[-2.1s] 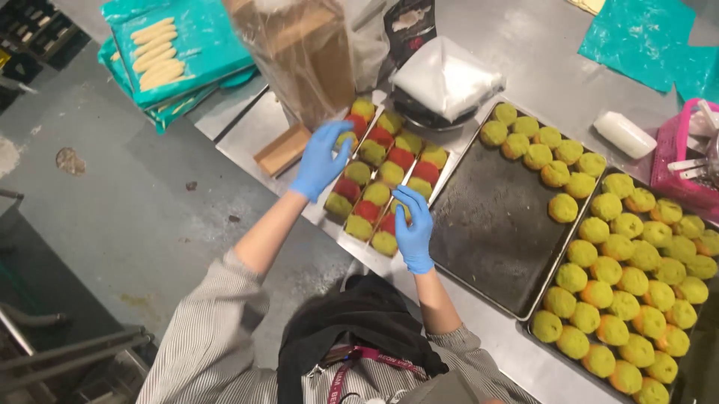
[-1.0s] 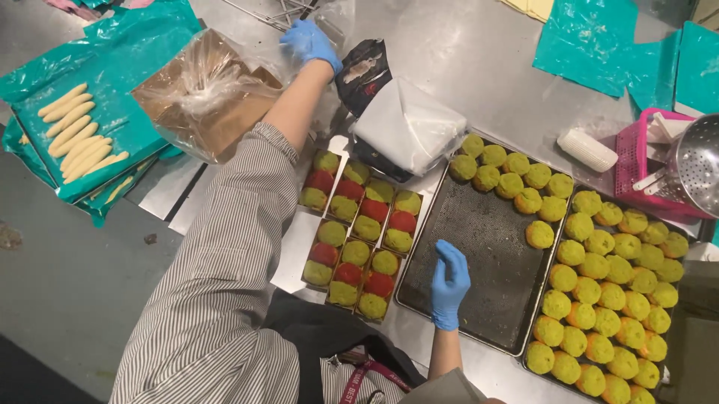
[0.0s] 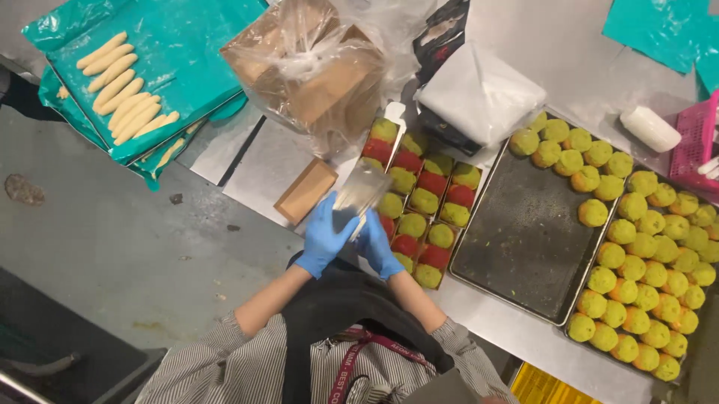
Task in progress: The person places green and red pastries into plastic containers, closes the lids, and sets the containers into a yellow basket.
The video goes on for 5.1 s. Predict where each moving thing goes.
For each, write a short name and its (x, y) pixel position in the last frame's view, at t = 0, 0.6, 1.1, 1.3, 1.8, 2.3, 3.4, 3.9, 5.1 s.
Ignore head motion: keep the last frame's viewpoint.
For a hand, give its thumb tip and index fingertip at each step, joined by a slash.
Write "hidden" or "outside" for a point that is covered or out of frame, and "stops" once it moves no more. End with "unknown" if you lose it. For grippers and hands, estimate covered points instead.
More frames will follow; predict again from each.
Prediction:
stack of clear plastic lids: (362, 191) (325, 206) (321, 201) (324, 195) (312, 208) (312, 208) (312, 208) (316, 194) (311, 198)
clear plastic lid: hidden hidden hidden hidden (359, 202) (399, 210) (404, 217) (479, 229) (354, 215)
left hand: (357, 221)/(333, 192) (325, 225)/(323, 226) (323, 216)/(319, 219) (320, 209)/(317, 212) (344, 227)/(356, 222) (376, 236)/(382, 230) (379, 247)/(383, 242) (311, 214)/(309, 214) (319, 237)/(320, 234)
right hand: (367, 211)/(358, 206) (336, 216)/(336, 211) (330, 208)/(342, 199) (330, 208)/(337, 203) (369, 219)/(379, 185) (392, 241)/(411, 196) (383, 240)/(418, 206) (458, 244)/(486, 222) (338, 220)/(386, 187)

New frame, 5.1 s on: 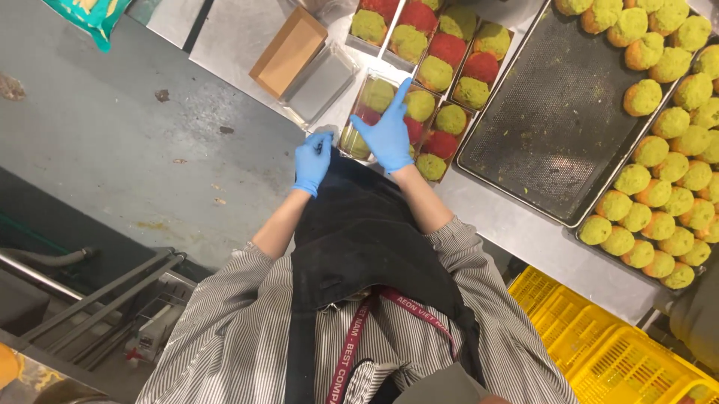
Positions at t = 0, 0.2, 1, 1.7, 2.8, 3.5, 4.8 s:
box of green and red pastries: (370, 114) (370, 114) (372, 121) (372, 123) (358, 124) (360, 125) (536, 206)
clear plastic lid: (372, 112) (368, 114) (371, 122) (371, 124) (358, 126) (361, 127) (535, 207)
left hand: (330, 137)/(331, 134) (340, 146)/(338, 133) (339, 150)/(341, 139) (342, 157)/(341, 143) (360, 167)/(364, 127) (361, 169)/(365, 129) (326, 103)/(324, 103)
right hand: (352, 118)/(414, 77) (348, 120)/(409, 82) (373, 164)/(375, 162) (395, 134)/(395, 133) (386, 104)/(379, 97) (356, 92)/(355, 91) (555, 231)/(554, 227)

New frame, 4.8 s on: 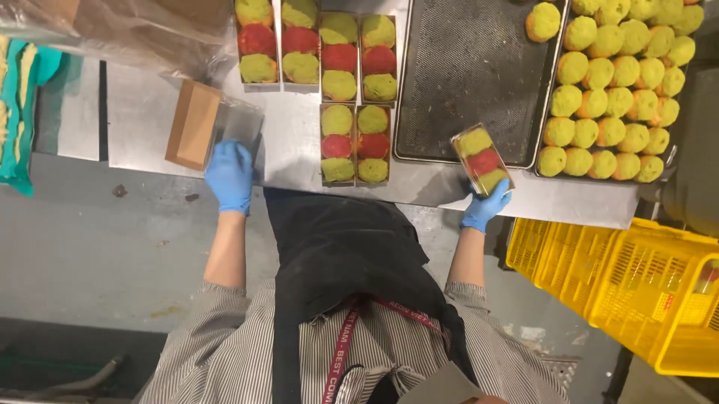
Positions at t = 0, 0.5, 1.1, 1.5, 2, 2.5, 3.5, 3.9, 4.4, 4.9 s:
box of green and red pastries: (337, 145) (337, 145) (337, 145) (337, 145) (314, 148) (315, 145) (310, 151) (306, 159) (310, 177) (308, 176)
clear plastic lid: (239, 127) (337, 136) (342, 141) (308, 143) (317, 147) (317, 144) (311, 151) (307, 159) (311, 177) (308, 175)
left hand: (235, 144)/(234, 144) (311, 136)/(321, 133) (318, 133)/(317, 138) (290, 161)/(292, 166) (291, 161)/(290, 153) (305, 190)/(301, 167) (305, 191)/(301, 180) (283, 135)/(281, 122) (288, 143)/(289, 142) (286, 145)/(290, 142)
right hand: (507, 177)/(507, 172) (428, 144)/(427, 124) (388, 142)/(405, 112) (320, 146)/(322, 121) (325, 158)/(340, 137) (337, 178)/(334, 164) (333, 182)/(330, 174) (313, 120)/(303, 111) (318, 140)/(312, 138) (316, 139)/(311, 137)

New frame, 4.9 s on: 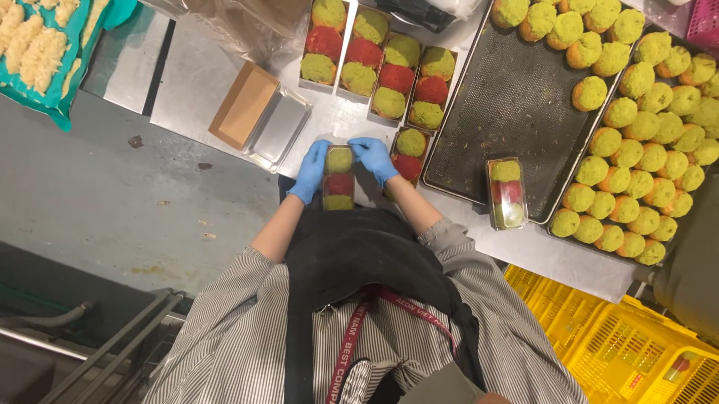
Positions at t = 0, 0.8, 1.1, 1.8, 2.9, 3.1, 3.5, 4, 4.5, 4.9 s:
box of green and red pastries: (338, 180) (469, 164) (469, 157) (465, 164) stops
box of green and red pastries: (407, 165) (407, 165) (409, 163) (378, 157) (361, 155) stops
clear plastic lid: (338, 180) (468, 164) (469, 156) (465, 164) stops
clear plastic lid: hidden hidden hidden hidden hidden hidden (278, 111) (264, 103) (248, 91) (358, 152)
left hand: (326, 146)/(330, 144) (393, 160)/(391, 165) (394, 158)/(391, 163) (291, 133)/(288, 128) (291, 138)/(292, 126) (290, 139)/(293, 125) (288, 138)/(293, 126) (272, 133)/(279, 116) (262, 122)/(266, 122) (341, 146)/(348, 143)
right hand: (353, 147)/(348, 144) (473, 157)/(492, 154) (449, 162)/(475, 138) (413, 157)/(416, 148) (381, 153)/(382, 141) (381, 154)/(380, 142) (380, 154)/(380, 141) (393, 149)/(398, 138) (412, 148)/(417, 134) (373, 155)/(373, 142)

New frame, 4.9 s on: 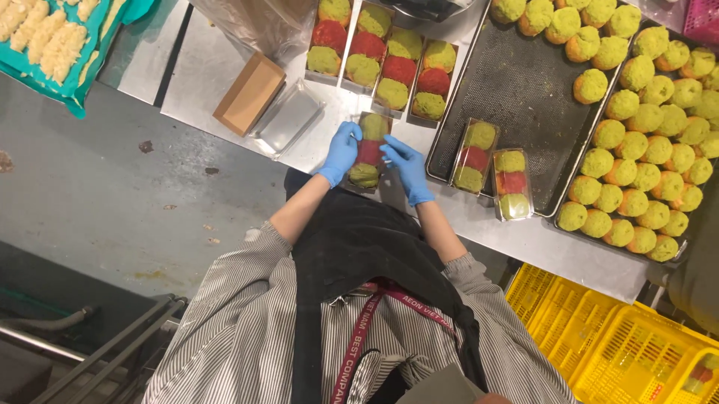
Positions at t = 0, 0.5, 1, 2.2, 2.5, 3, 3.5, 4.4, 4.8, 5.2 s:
box of green and red pastries: (474, 157) (474, 157) (474, 157) (474, 157) (474, 157) (474, 157) (474, 157) (474, 157) (499, 154) (522, 165)
box of green and red pastries: (368, 153) (368, 153) (368, 153) (373, 158) (372, 157) (373, 154) (369, 167) (370, 169) (388, 169) (467, 165)
clear plastic lid: (474, 157) (474, 157) (474, 157) (474, 157) (474, 157) (474, 157) (474, 157) (474, 157) (499, 154) (522, 165)
clear plastic lid: (370, 147) (370, 149) (367, 154) (371, 159) (370, 158) (371, 155) (366, 169) (366, 170) (384, 170) (463, 165)
left hand: (352, 141)/(360, 138) (354, 144)/(356, 140) (340, 152)/(343, 149) (353, 190)/(354, 176) (354, 188)/(354, 175) (350, 177)/(349, 165) (363, 131)/(363, 125) (369, 139)/(366, 137) (402, 175)/(384, 152) (478, 166)/(460, 147)
right hand: (385, 149)/(385, 137) (390, 152)/(394, 136) (385, 170)/(391, 154) (379, 197)/(385, 171) (382, 195)/(382, 175) (391, 185)/(391, 171) (393, 136)/(389, 131) (402, 144)/(406, 138) (481, 161)/(530, 149) (509, 171)/(551, 163)

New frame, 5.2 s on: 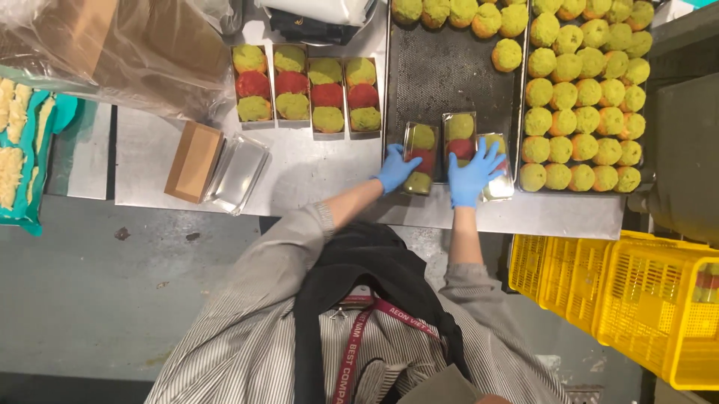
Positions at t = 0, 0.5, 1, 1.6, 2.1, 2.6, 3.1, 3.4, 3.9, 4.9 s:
box of green and red pastries: (420, 159) (433, 156) (437, 155) stops
box of green and red pastries: (363, 95) (363, 95) (358, 101) (342, 156) (329, 177) (323, 197) (334, 190) (338, 188) stops
clear plastic lid: (420, 159) (433, 156) (437, 155) stops
clear plastic lid: hidden hidden hidden hidden (220, 158) (309, 166) (335, 186) (339, 184) stops
left hand: (420, 159)/(400, 147) (353, 159)/(355, 159) (311, 163)/(311, 156) (238, 178)/(237, 173) (215, 173)/(212, 170) (293, 183)/(298, 169) (322, 226)/(322, 208) (327, 221)/(324, 210) (320, 213)/(322, 206) (318, 211)/(322, 202)
right hand: (445, 156)/(480, 137) (411, 162)/(427, 142) (356, 62)/(355, 47) (345, 122)/(349, 111) (333, 148)/(340, 131) (321, 188)/(322, 162) (343, 217)/(347, 195) (346, 224)/(353, 202) (347, 223)/(352, 202) (345, 212)/(355, 197)

